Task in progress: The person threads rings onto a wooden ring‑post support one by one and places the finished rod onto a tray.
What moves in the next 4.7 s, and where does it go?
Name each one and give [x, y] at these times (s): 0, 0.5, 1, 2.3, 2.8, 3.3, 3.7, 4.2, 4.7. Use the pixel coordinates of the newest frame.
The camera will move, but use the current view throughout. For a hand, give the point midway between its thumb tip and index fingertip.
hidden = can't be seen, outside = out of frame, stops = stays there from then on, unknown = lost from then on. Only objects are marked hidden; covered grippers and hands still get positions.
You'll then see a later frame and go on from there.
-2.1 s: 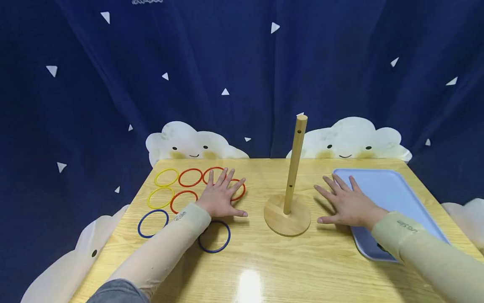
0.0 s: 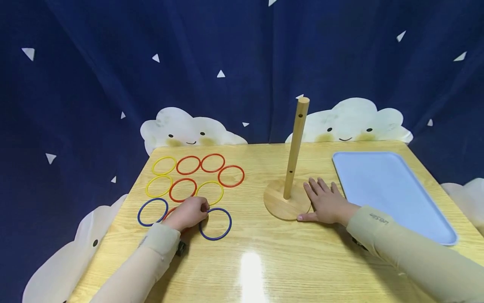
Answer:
blue plastic ring: [216, 224] [216, 226] [219, 225] [261, 135] [288, 108] [289, 137] [282, 159] [281, 183] [285, 193]
left hand: [209, 212] [214, 211] [215, 212] [242, 137] [265, 111] [271, 135] [268, 157] [270, 180] [275, 187]

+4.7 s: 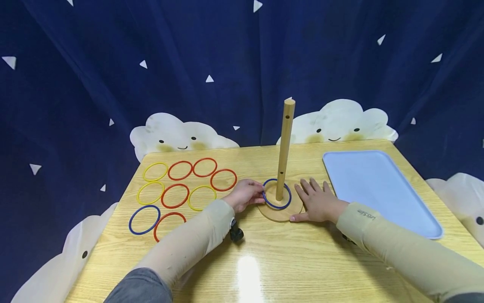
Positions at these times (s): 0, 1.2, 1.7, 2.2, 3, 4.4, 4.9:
red plastic ring: [170, 228] [170, 228] [170, 228] [170, 228] [170, 228] [181, 231] [210, 207]
left hand: [267, 188] [235, 182] [192, 189] [171, 212] [153, 224] [172, 231] [196, 206]

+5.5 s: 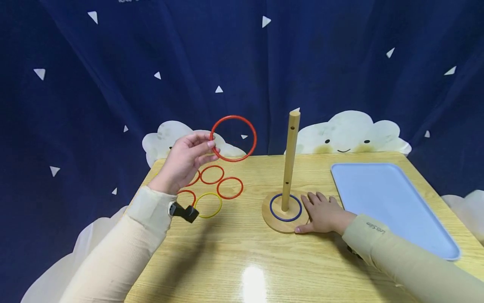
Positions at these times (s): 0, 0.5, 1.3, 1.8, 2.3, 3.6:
red plastic ring: [234, 138] [272, 111] [281, 89] [290, 151] [286, 185] [283, 207]
left hand: [216, 142] [256, 111] [262, 98] [275, 149] [275, 183] [210, 174]

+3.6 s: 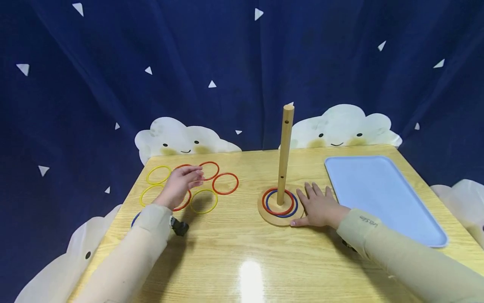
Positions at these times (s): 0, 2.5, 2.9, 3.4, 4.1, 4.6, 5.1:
blue plastic ring: [146, 222] [143, 216] [158, 179] [191, 135] [242, 110] [282, 107] [281, 152]
left hand: [205, 171] [137, 219] [148, 182] [180, 141] [226, 115] [262, 111] [268, 152]

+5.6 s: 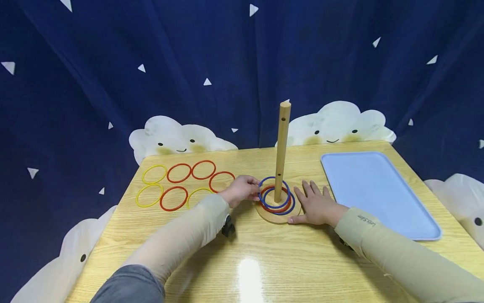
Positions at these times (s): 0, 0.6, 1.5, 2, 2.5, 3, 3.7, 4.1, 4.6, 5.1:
red plastic ring: [222, 183] [222, 183] [222, 183] [222, 183] [222, 183] [232, 183] [237, 188] [247, 173] [247, 118] [284, 112]
left hand: [264, 187] [264, 193] [243, 171] [213, 168] [215, 176] [221, 179] [230, 181] [237, 165] [234, 121] [262, 112]

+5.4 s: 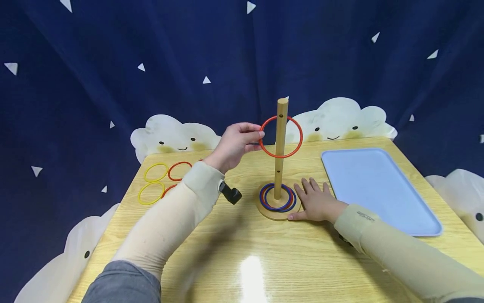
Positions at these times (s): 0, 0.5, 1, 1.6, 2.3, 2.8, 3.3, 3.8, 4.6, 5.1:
red plastic ring: [281, 136] [271, 170] [272, 192] [278, 195] stops
yellow plastic ring: [201, 197] [201, 197] [201, 197] [201, 197] [201, 197] [201, 197] [201, 197] [201, 197] [211, 198] [212, 192]
left hand: [266, 132] [260, 164] [264, 184] [268, 187] [234, 171] [202, 171] [200, 181] [203, 185] [205, 189] [213, 186]

